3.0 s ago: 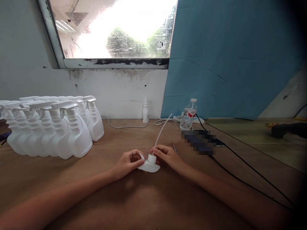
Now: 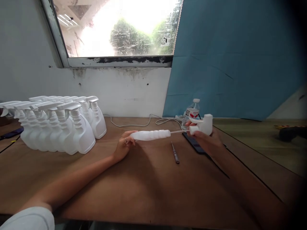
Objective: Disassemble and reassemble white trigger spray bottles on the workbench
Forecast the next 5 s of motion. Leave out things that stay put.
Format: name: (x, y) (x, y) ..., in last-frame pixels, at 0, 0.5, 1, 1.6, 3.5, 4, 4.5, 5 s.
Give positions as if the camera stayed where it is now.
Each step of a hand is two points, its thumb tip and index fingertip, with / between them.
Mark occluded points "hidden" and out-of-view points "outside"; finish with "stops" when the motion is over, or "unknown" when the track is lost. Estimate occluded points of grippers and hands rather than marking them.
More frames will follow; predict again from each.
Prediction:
white trigger spray head: (203, 125) (185, 134) (176, 143) (182, 138) (178, 118) (152, 108) stops
left hand: (133, 140)/(134, 146) (134, 142)/(137, 148) (132, 143)/(137, 148) (132, 142)/(137, 146) (142, 144)/(141, 135) (144, 146)/(141, 137) (144, 146)/(141, 137) (151, 107)/(155, 101)
right hand: (193, 130)/(191, 125) (175, 139)/(175, 132) (173, 144)/(170, 140) (173, 141)/(172, 135) (173, 127)/(169, 122) (152, 115)/(148, 115) stops

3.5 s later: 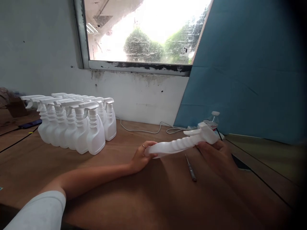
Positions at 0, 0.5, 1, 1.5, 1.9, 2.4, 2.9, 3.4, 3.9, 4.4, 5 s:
white plastic spray bottle body: (169, 148) (167, 150) (168, 150) (169, 151) (170, 153) (170, 153) (171, 153) (171, 155) (172, 156) (176, 156) (139, 137)
white trigger spray head: (204, 133) (175, 118) (174, 117) (176, 118) (178, 119) (177, 119) (175, 119) (176, 120) (175, 119) (177, 119) (136, 109)
left hand: (157, 155)/(156, 145) (160, 157)/(155, 147) (160, 157)/(155, 147) (177, 117)/(179, 111) (177, 119)/(178, 114) (176, 119)/(177, 115) (176, 119)/(176, 115) (176, 120)/(176, 117) (172, 119)/(170, 110) (157, 159)/(155, 151) (135, 146)/(128, 146)
right hand: (198, 142)/(191, 136) (175, 125)/(169, 125) (175, 125)/(169, 125) (176, 125)/(170, 126) (173, 128)/(171, 126) (170, 128)/(172, 123) (175, 126)/(171, 124) (174, 127)/(172, 126) (167, 132)/(166, 125) (169, 133)/(165, 128) (169, 144)/(166, 137)

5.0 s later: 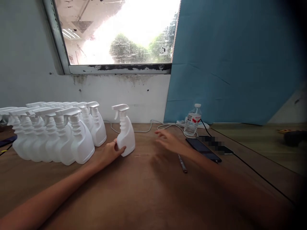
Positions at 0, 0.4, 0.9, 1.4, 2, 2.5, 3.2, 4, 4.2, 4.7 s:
white plastic spray bottle body: (126, 137) (112, 135) (106, 131) stops
white trigger spray head: (121, 109) (107, 107) (101, 106) stops
left hand: (125, 147)/(118, 148) (114, 143)/(106, 153) (110, 141)/(103, 149) (120, 148)/(113, 154) (120, 144)/(116, 134) (118, 142)/(114, 132) (119, 146)/(117, 135) stops
right hand: (157, 140)/(154, 133) (166, 153)/(164, 155) stops

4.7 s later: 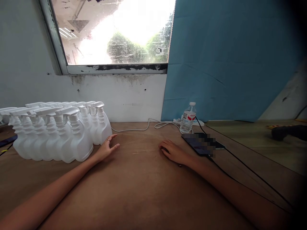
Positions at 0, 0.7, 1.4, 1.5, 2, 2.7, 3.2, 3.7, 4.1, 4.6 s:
white plastic spray bottle body: (81, 141) (81, 141) (81, 141) (81, 141) (81, 141) (82, 141) (83, 145) (92, 145) (94, 147) (96, 148)
white trigger spray head: (70, 112) (70, 112) (71, 112) (71, 112) (71, 112) (72, 111) (76, 110) (86, 109) (91, 111) (93, 111)
left hand: (118, 144)/(117, 135) (98, 139)/(103, 136) unknown
right hand: (163, 149)/(161, 151) (164, 149)/(161, 149) (169, 145)/(168, 144) (169, 145)/(168, 145) (168, 145)/(167, 147) stops

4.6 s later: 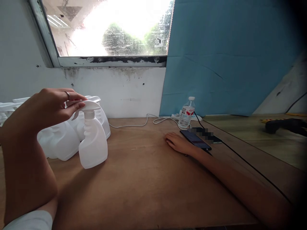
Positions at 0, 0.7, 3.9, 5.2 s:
white plastic spray bottle body: (93, 145) (123, 143) (144, 108) (143, 110)
white trigger spray head: (88, 107) (129, 107) hidden (139, 134)
left hand: (83, 105)/(87, 100) (128, 102)/(130, 99) (146, 117)/(143, 115) (140, 124)/(142, 130)
right hand: (167, 141)/(166, 143) (152, 126)/(149, 123) unknown

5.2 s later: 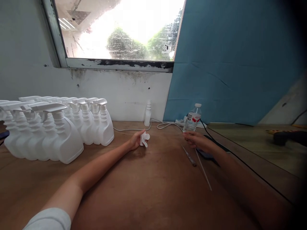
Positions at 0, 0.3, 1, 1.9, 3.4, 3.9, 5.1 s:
white trigger spray head: (144, 139) (142, 139) (145, 141) (150, 146) (148, 145) (148, 145) (159, 143)
thin plastic dip tube: (203, 167) (199, 165) hidden (210, 171) (210, 171) (210, 171) hidden
small gray screwdriver: (190, 157) (190, 157) (174, 154) (172, 149) (163, 160) (161, 161) (181, 141)
left hand: (147, 129)/(148, 135) (147, 129)/(144, 136) (148, 131)/(146, 138) (154, 136)/(151, 142) (154, 135)/(149, 141) (154, 136)/(150, 141) (160, 138)/(157, 136)
right hand: (180, 134)/(184, 135) (184, 138)/(185, 139) (171, 148)/(167, 149) (162, 142)/(160, 147) (153, 155)/(150, 155) (153, 156)/(147, 151) (174, 136)/(170, 141)

